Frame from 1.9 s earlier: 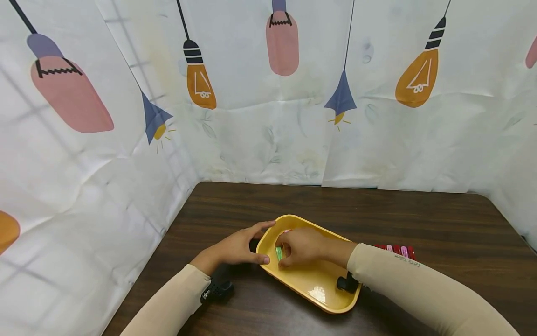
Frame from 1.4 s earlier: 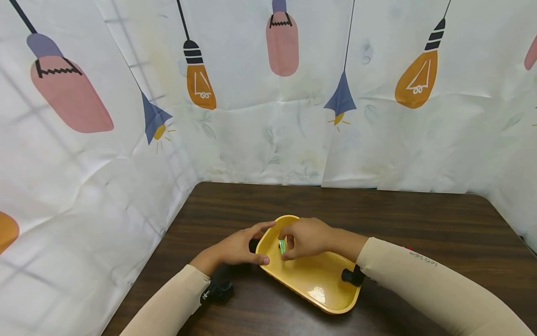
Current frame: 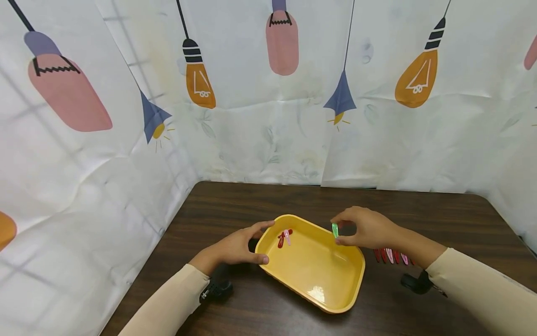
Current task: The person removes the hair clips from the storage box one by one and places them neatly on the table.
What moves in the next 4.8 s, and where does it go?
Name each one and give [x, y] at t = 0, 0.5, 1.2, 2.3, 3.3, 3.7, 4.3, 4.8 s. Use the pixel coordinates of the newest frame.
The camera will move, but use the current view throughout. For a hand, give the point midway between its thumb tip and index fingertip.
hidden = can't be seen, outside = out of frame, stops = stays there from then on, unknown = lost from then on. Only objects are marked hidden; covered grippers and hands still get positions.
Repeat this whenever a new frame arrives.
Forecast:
green hair clip: [335, 231] [356, 231] [368, 248] [370, 252] stops
right hand: [327, 235] [348, 236] [360, 252] [349, 232] [294, 225] [282, 228] [275, 240] [276, 244]

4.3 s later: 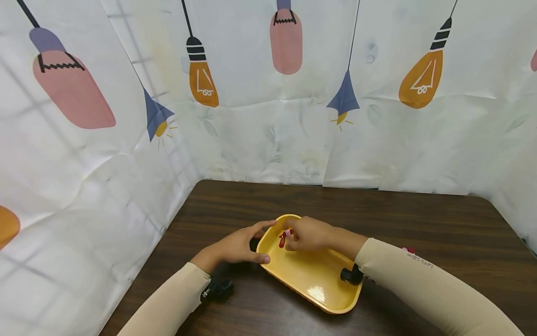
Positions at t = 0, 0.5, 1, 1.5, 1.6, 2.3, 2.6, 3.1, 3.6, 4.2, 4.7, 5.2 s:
light pink hair clip: [289, 235] [292, 238] hidden hidden hidden [290, 241] [290, 243] [287, 238] [289, 229] [310, 224] [332, 226] [357, 230]
right hand: [276, 239] [278, 244] [281, 248] [278, 248] [279, 248] [281, 252] [281, 251] [277, 245] [279, 235] [301, 229] [324, 230] [349, 235]

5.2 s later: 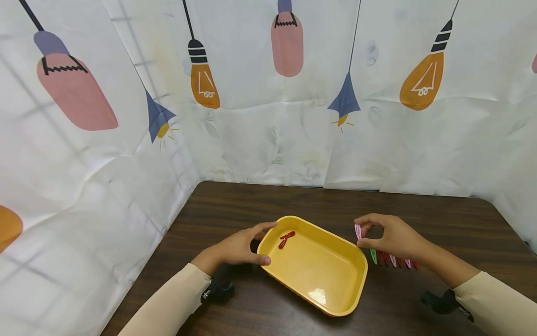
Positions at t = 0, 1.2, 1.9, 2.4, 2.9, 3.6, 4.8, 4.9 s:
light pink hair clip: [358, 231] [411, 244] [421, 256] stops
right hand: [350, 236] [404, 248] [414, 261] [412, 257] [387, 235] [344, 223] [290, 230] [287, 232]

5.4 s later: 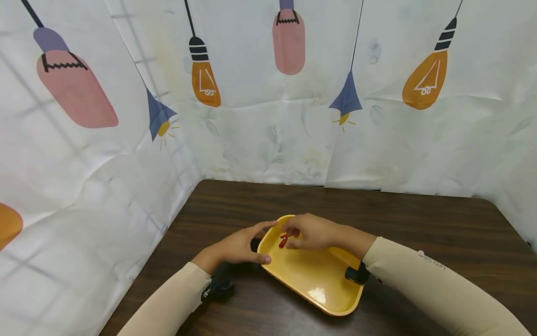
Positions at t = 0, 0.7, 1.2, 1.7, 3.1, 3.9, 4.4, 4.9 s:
red hair clip: [283, 243] [282, 245] [288, 249] [289, 251] [288, 250] [289, 243] [298, 230] [315, 223]
right hand: [276, 242] [277, 253] [280, 254] [282, 255] [279, 257] [278, 250] [287, 237] [305, 230]

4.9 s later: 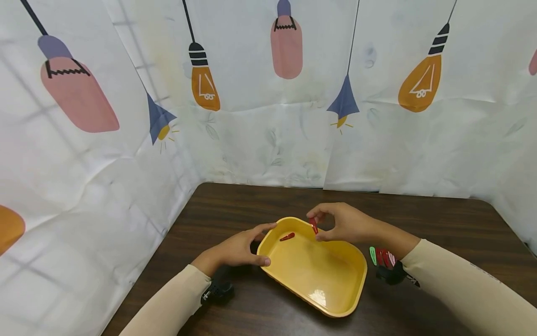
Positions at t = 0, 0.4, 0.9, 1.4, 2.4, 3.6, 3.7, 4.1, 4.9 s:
red hair clip: [314, 225] [329, 225] [354, 226] [378, 230] [408, 242] [427, 258] stops
right hand: [304, 231] [321, 230] [346, 230] [370, 234] [402, 244] [423, 264] [423, 263] [417, 249] [378, 227]

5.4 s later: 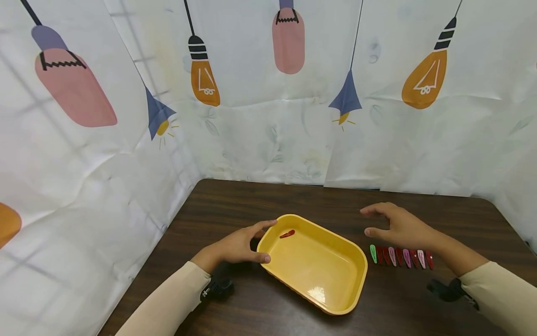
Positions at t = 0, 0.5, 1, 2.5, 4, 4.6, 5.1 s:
right hand: [358, 224] [332, 225] [312, 229] [280, 238] [277, 254] [281, 247] [281, 247]

